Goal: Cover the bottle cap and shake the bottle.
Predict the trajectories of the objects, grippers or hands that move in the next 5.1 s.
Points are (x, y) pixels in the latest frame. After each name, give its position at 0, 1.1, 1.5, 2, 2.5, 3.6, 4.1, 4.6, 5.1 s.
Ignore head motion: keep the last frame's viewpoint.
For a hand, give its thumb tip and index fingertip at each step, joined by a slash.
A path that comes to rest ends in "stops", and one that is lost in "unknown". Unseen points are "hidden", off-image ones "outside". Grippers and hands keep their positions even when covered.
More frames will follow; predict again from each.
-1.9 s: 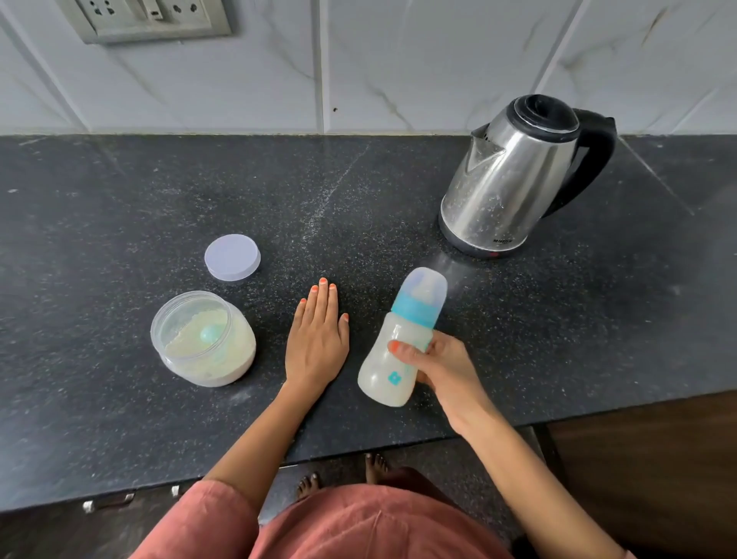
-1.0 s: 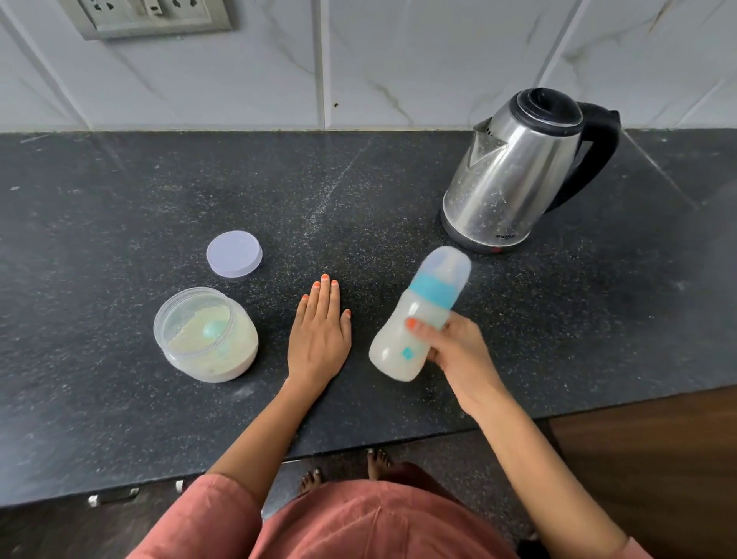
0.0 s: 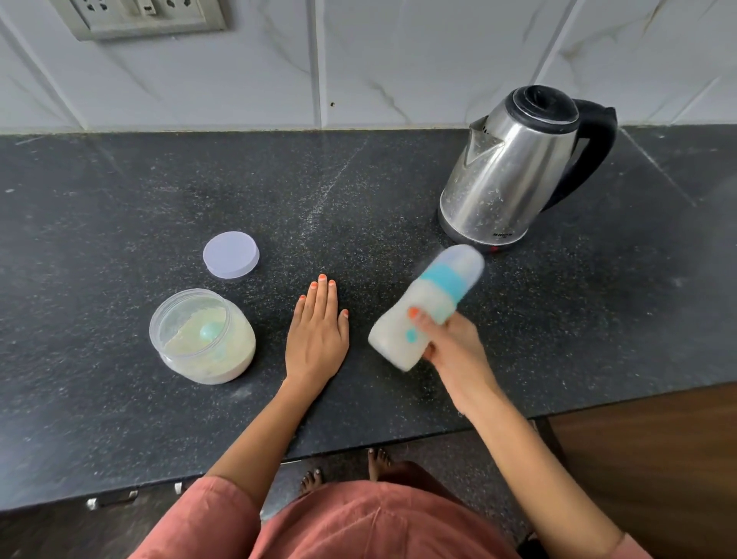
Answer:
baby bottle with blue collar: (426, 307) (454, 286) (458, 287) (401, 332) (418, 321) (400, 338) (420, 318) (422, 317) (434, 301)
right hand: (414, 313)/(411, 297) (442, 286)/(436, 272) (439, 285)/(438, 274) (387, 343)/(386, 324) (410, 332)/(403, 318) (383, 354)/(385, 334) (413, 329)/(406, 312) (433, 298)/(411, 294) (440, 313)/(411, 288)

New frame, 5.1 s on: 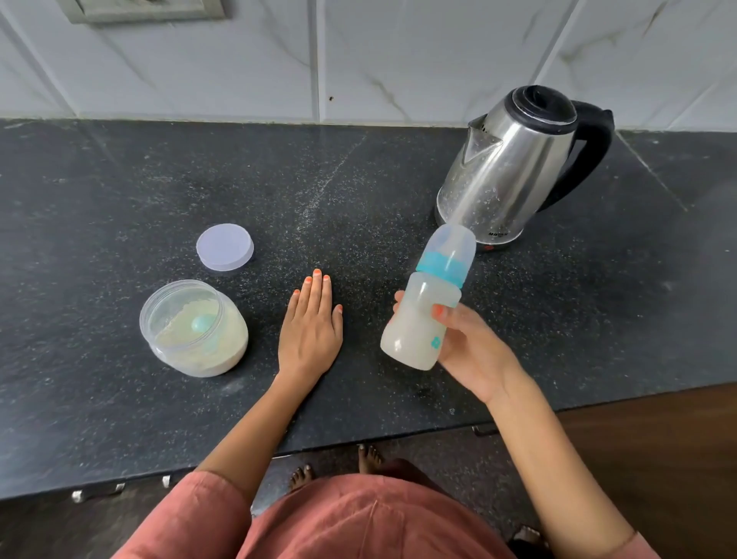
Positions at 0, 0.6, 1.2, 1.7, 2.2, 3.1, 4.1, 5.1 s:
baby bottle with blue collar: (430, 297) (450, 284) (437, 292) (437, 295) (400, 326) (438, 294) (411, 314) (419, 311)
right hand: (435, 309)/(406, 284) (429, 291)/(429, 270) (424, 307)/(423, 282) (413, 310)/(417, 281) (377, 347)/(386, 315) (427, 296)/(424, 279) (404, 324)/(399, 303) (411, 317)/(408, 299)

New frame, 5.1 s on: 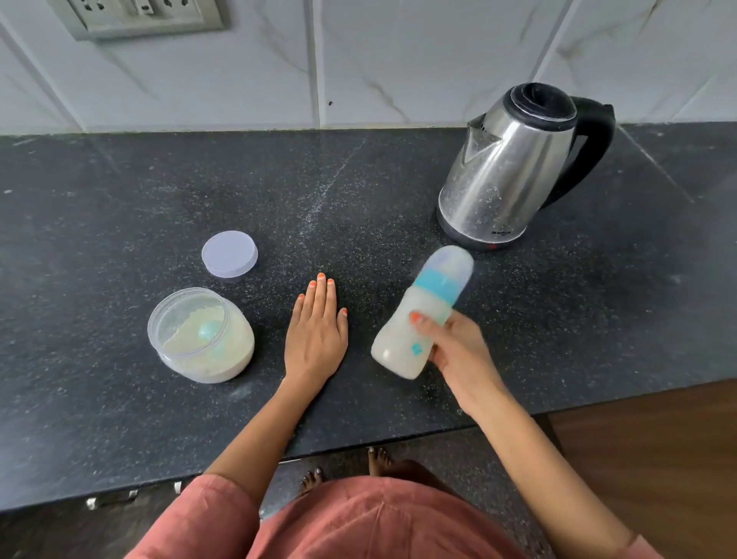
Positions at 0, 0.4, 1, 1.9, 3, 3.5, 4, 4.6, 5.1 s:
baby bottle with blue collar: (423, 312) (411, 324) (453, 287) (406, 335) (422, 319) (415, 329) (450, 291) (404, 338) (409, 325)
right hand: (415, 318)/(412, 300) (402, 336)/(399, 315) (444, 285)/(439, 274) (400, 345)/(390, 324) (419, 322)/(410, 304) (410, 337)/(403, 319) (441, 289)/(439, 275) (396, 352)/(392, 329) (390, 343)/(403, 318)

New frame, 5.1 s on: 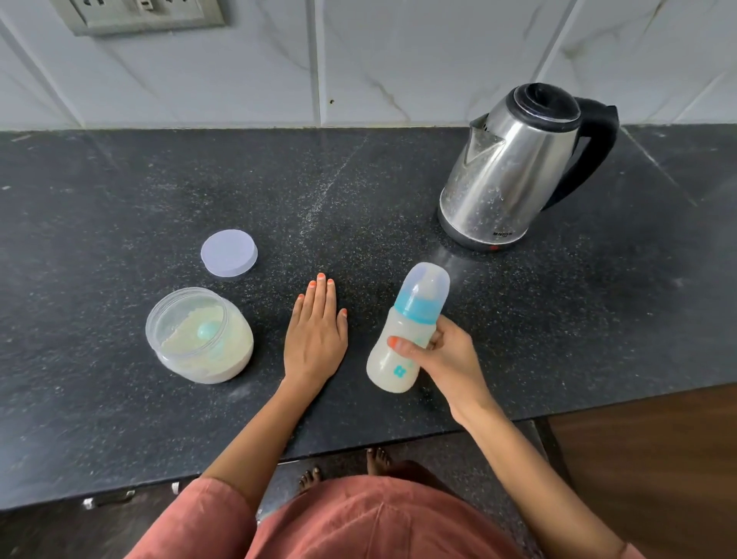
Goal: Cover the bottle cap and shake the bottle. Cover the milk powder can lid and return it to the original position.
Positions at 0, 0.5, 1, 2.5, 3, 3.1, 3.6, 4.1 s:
baby bottle with blue collar: (409, 327) (386, 244) (354, 196) (343, 197) stops
round lavender lid: (229, 252) (229, 252) (229, 252) (229, 252) (229, 252) (229, 253) (230, 250) (196, 281)
left hand: (340, 306)/(325, 275) (341, 308)/(326, 276) (340, 307)/(327, 285) (312, 280)/(291, 237) (181, 341)/(159, 265) (179, 362)/(171, 275) (215, 374)/(200, 293) (205, 369)/(196, 292)
right hand: (390, 344)/(403, 319) (363, 263)/(391, 239) (336, 212)/(361, 191) (303, 262)/(299, 242) (222, 267)/(227, 221) (217, 270)/(221, 219) (210, 271)/(212, 225) (167, 310)/(160, 246)

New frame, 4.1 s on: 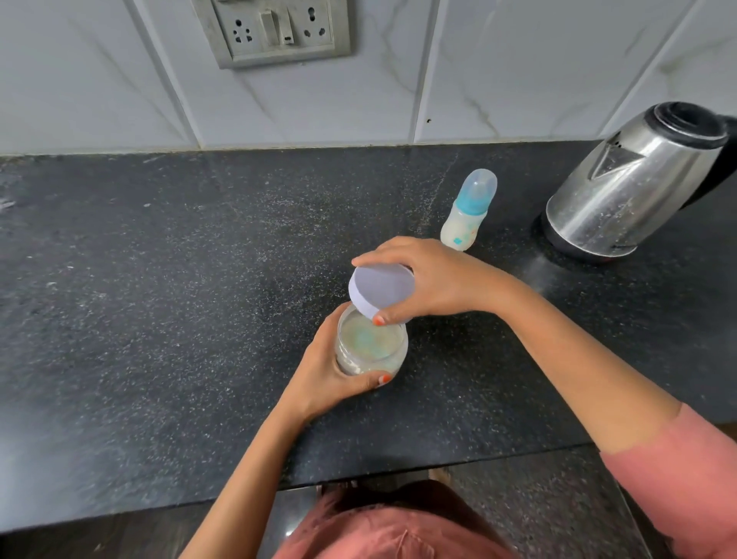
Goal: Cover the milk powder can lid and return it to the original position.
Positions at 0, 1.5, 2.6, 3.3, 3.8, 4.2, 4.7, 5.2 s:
clear milk powder jar: (372, 343) (368, 352) (367, 353) (365, 352) (365, 349) (365, 351) (369, 351) (356, 288)
round lavender lid: (383, 292) (368, 330) (368, 333) (365, 332) (366, 333) (368, 332) (372, 327) (355, 263)
left hand: (391, 374)/(365, 302) (386, 375)/(363, 304) (387, 373)/(367, 303) (390, 374)/(368, 308) (392, 372)/(365, 304) (389, 378)/(364, 306) (374, 393)/(351, 313) (354, 325)/(334, 266)
right hand: (370, 319)/(349, 259) (338, 356)/(357, 289) (334, 349)/(345, 286) (366, 374)/(325, 313) (355, 366)/(337, 305) (354, 369)/(337, 298) (365, 394)/(384, 319) (357, 331)/(367, 262)

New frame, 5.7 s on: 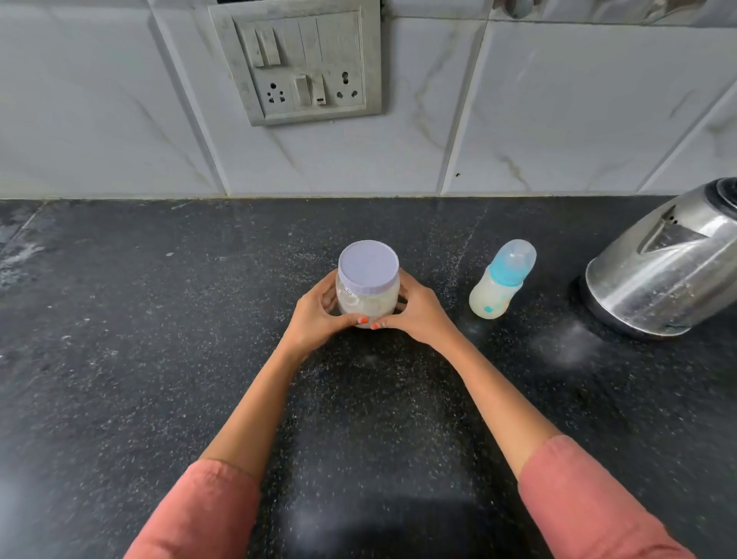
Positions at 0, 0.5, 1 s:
left hand: (365, 322)/(350, 272) (365, 323)/(350, 274) (356, 331)/(332, 287)
right hand: (367, 326)/(379, 269) (366, 326)/(378, 270) (388, 326)/(389, 302)

